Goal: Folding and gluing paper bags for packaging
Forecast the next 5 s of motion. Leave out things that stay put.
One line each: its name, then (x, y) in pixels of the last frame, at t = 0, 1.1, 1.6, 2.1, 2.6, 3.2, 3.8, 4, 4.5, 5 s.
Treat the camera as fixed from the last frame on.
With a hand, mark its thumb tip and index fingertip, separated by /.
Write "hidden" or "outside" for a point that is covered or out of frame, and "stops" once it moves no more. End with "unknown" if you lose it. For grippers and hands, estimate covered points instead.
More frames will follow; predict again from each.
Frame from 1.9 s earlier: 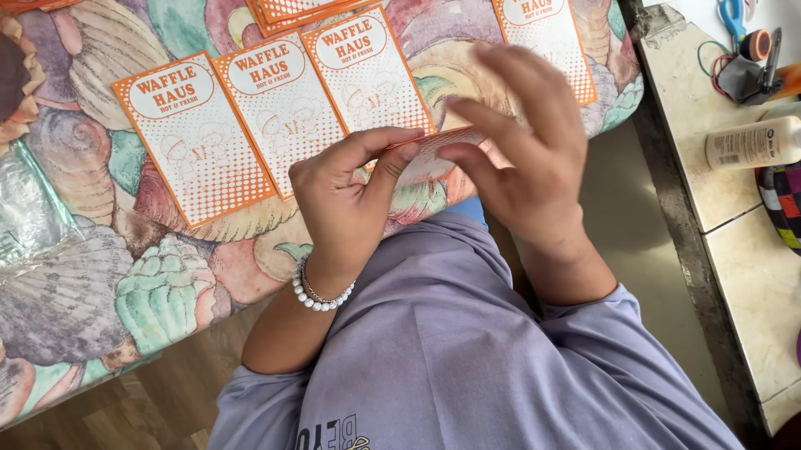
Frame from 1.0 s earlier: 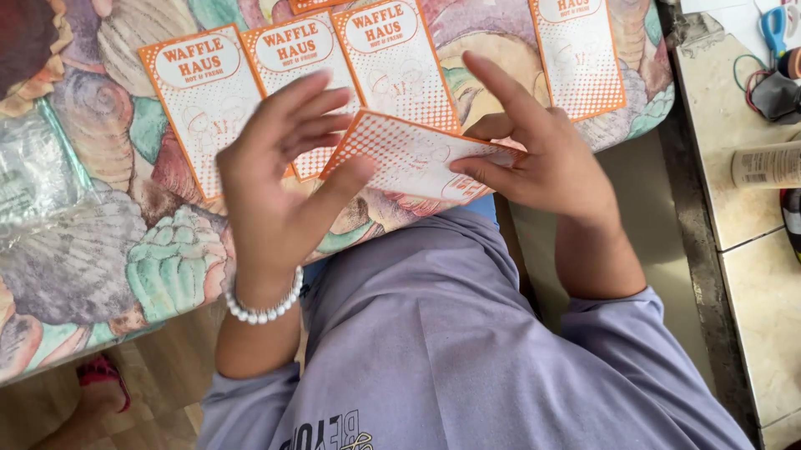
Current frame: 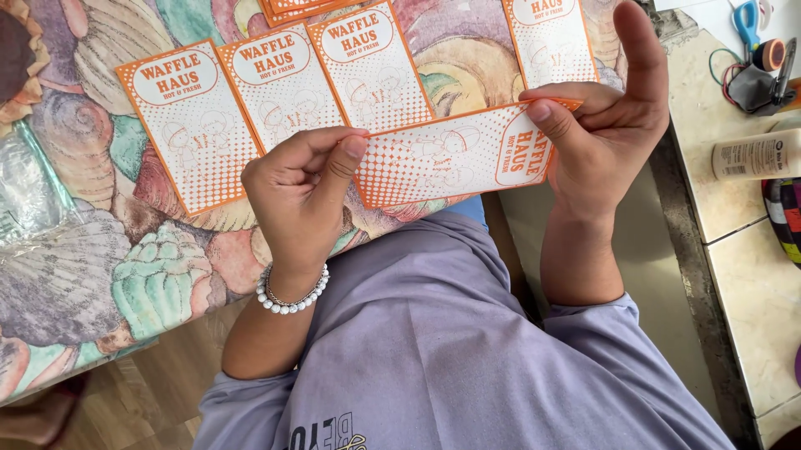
orange and white Waffle Haus paper bag: (453, 155) (436, 169) (448, 166) (460, 168) (534, 118) (548, 49) (611, 17) outside (575, 36) (575, 36)
small stack of Waffle Haus paper bags: (551, 35) (551, 35) (551, 35) (551, 35) (551, 35) (554, 49) (610, 22) (604, 2) (567, 40) (567, 40)
left hand: (359, 138)/(358, 132) (424, 203)/(424, 160) (423, 201)/(418, 147) (435, 192)/(428, 150) (422, 191)/(419, 165) (549, 55)/(498, 30) (553, 55)/outside (527, 73)/outside (339, 158)/(345, 140) (356, 111)/(358, 95)
right hand: (533, 99)/(623, 22) (427, 185)/(425, 140) (481, 158)/(472, 114) (513, 209)/(554, 152) (580, 118)/(615, 50) (557, 41)/outside (594, 30)/outside (601, 30)/outside (396, 160)/(392, 125) (438, 103)/(444, 56)

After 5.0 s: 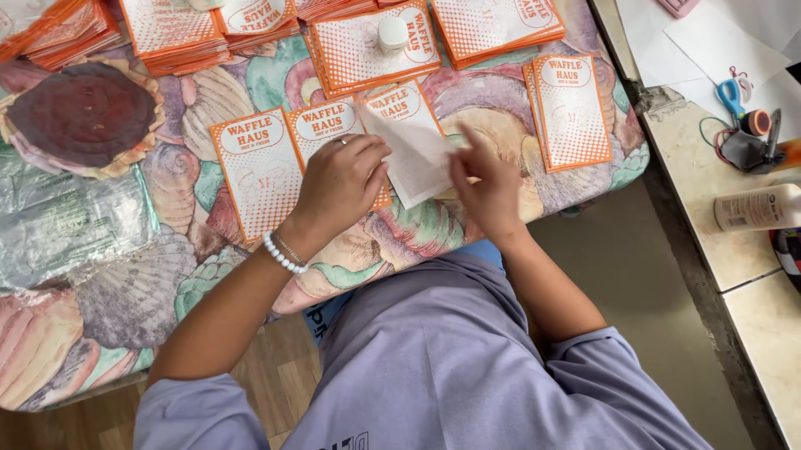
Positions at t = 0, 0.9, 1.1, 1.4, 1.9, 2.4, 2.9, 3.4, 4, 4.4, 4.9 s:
orange and white Waffle Haus paper bag: (407, 144) (463, 139) (462, 134) (462, 136) (460, 128) (459, 127) (461, 126) stops
white glue bottle with red tip: (758, 209) (758, 209) (768, 204) (738, 189) (616, 136) (500, 170) (492, 174) (493, 173) (510, 169) (486, 179) (485, 185)
left hand: (388, 164)/(390, 152) (449, 174)/(465, 140) (450, 171)/(466, 136) (432, 172)/(445, 144) (429, 172)/(438, 139) (432, 185)/(443, 145) (432, 187)/(440, 148) (432, 189)/(442, 148) stops
right hand: (456, 160)/(461, 123) (730, 188)/outside (715, 185)/outside (690, 192)/(758, 199) (607, 153)/(620, 140) (481, 175)/(502, 158) (468, 184)/(491, 163) (471, 178)/(494, 164) (486, 167)/(510, 168) (462, 179)/(483, 175) (459, 186)/(487, 169)

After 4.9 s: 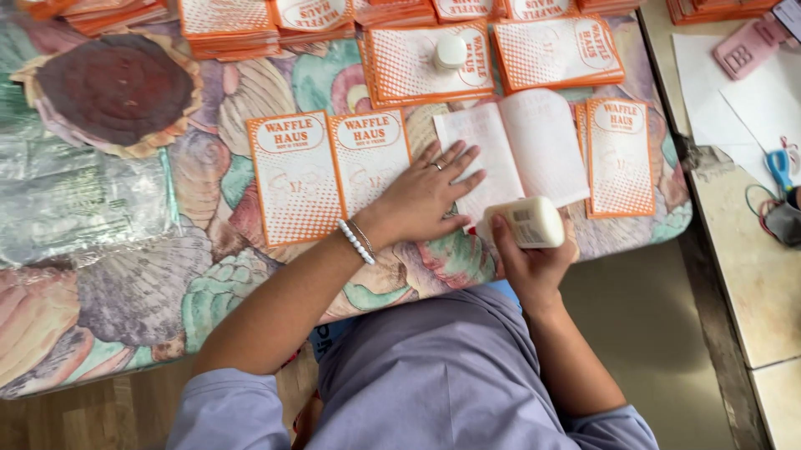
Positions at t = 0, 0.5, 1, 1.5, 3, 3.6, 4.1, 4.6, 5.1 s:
orange and white Waffle Haus paper bag: (513, 156) (511, 162) (513, 164) (511, 163) (508, 162) (512, 167) (503, 144) (491, 149) (487, 148)
white glue bottle with red tip: (523, 224) (529, 225) (556, 217) (578, 213) (581, 213) (627, 223) (629, 240) (587, 225) (530, 215)
left hand: (468, 224)/(485, 175) (465, 224)/(485, 176) (468, 224)/(483, 176) (467, 224)/(483, 176) (466, 222)/(480, 177) (488, 229)/(493, 188) (475, 191)/(484, 172) (474, 204)/(482, 189) (454, 220)/(468, 197)
right hand: (497, 222)/(530, 209) (501, 221)/(531, 218) (534, 214)/(555, 213) (551, 203)/(582, 212) (557, 209)/(582, 212) (600, 208)/(614, 211) (612, 229)/(621, 230) (563, 217)/(577, 214) (502, 215)/(529, 203)

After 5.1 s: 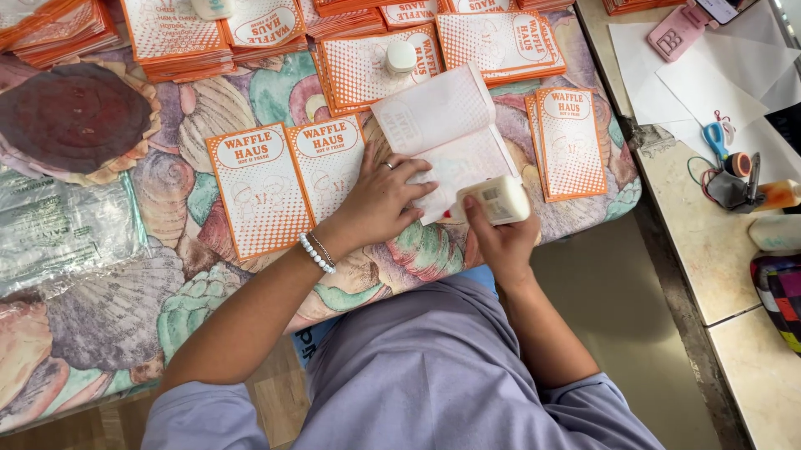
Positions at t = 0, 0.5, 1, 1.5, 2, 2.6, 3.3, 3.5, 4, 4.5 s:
orange and white Waffle Haus paper bag: (446, 143) (446, 143) (445, 142) (446, 141) (446, 142) (444, 140) (446, 140) (452, 141) (470, 144) (480, 172)
white glue bottle with red tip: (492, 202) (484, 209) (480, 209) (476, 210) (513, 200) (536, 190) (597, 176) (652, 183) (720, 222) (731, 223)
left hand: (421, 214)/(433, 191) (425, 216)/(435, 187) (423, 215)/(434, 187) (424, 215)/(434, 187) (423, 215)/(434, 187) (422, 215)/(433, 187) (421, 214)/(437, 182) (431, 201)/(451, 152) (424, 148)/(381, 85) (456, 173)/(447, 124)
right hand: (466, 205)/(491, 192) (463, 210)/(483, 197) (458, 210)/(479, 197) (461, 211)/(482, 198) (487, 199)/(508, 191) (511, 184)/(530, 178) (586, 164)/(596, 164) (673, 173)/(642, 163) (699, 221)/(716, 212) (710, 231)/(734, 226)

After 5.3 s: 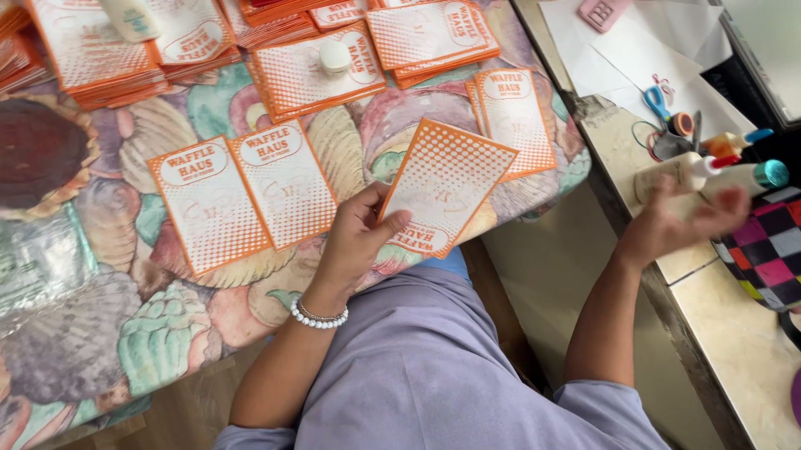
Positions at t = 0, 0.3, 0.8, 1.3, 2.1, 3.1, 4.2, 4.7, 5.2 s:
orange and white Waffle Haus paper bag: (446, 188) (432, 204) (373, 205) (335, 214) (385, 208) (415, 200) (383, 188) (385, 150) (517, 116)
left hand: (411, 212)/(403, 210) (400, 231)/(389, 220) (343, 191)/(340, 183) (331, 202)/(328, 201) (335, 189)/(326, 177) (331, 191)/(325, 187) (334, 167)/(343, 170) (315, 182)/(323, 180) (332, 237)/(306, 202)
right hand: (669, 176)/(738, 187) (443, 189)/(520, 107) (394, 183)/(462, 103) (330, 199)/(340, 188) (441, 204)/(440, 124) (492, 156)/(554, 88) (399, 159)/(404, 160) (410, 198)/(402, 174) (550, 132)/(547, 102)

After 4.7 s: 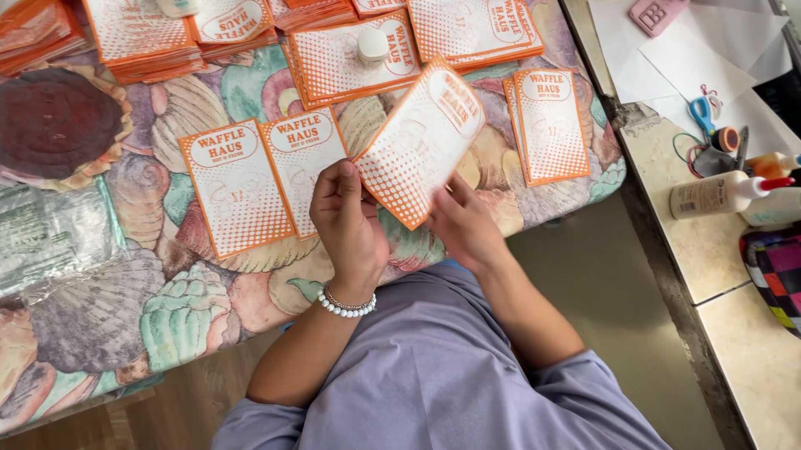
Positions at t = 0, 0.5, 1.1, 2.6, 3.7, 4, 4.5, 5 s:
orange and white Waffle Haus paper bag: (419, 144) (554, 117) (547, 121) stops
orange and white Waffle Haus paper bag: (304, 162) (316, 163) (312, 164) (338, 165) (392, 152) (402, 159) (423, 145) (421, 152)
left hand: (346, 172)/(354, 170) (358, 228)/(335, 191) (346, 225)/(353, 212) (296, 213)/(298, 205) (371, 181)/(391, 151) (379, 181)/(415, 151) (398, 174)/(429, 154) (375, 212)/(388, 188)
right hand: (439, 194)/(431, 169) (587, 136)/(587, 105) (432, 178)/(441, 148) (339, 245)/(331, 232) (469, 167)/(481, 149) (478, 169)/(513, 136) (543, 162)/(551, 143) (677, 197)/(784, 222)

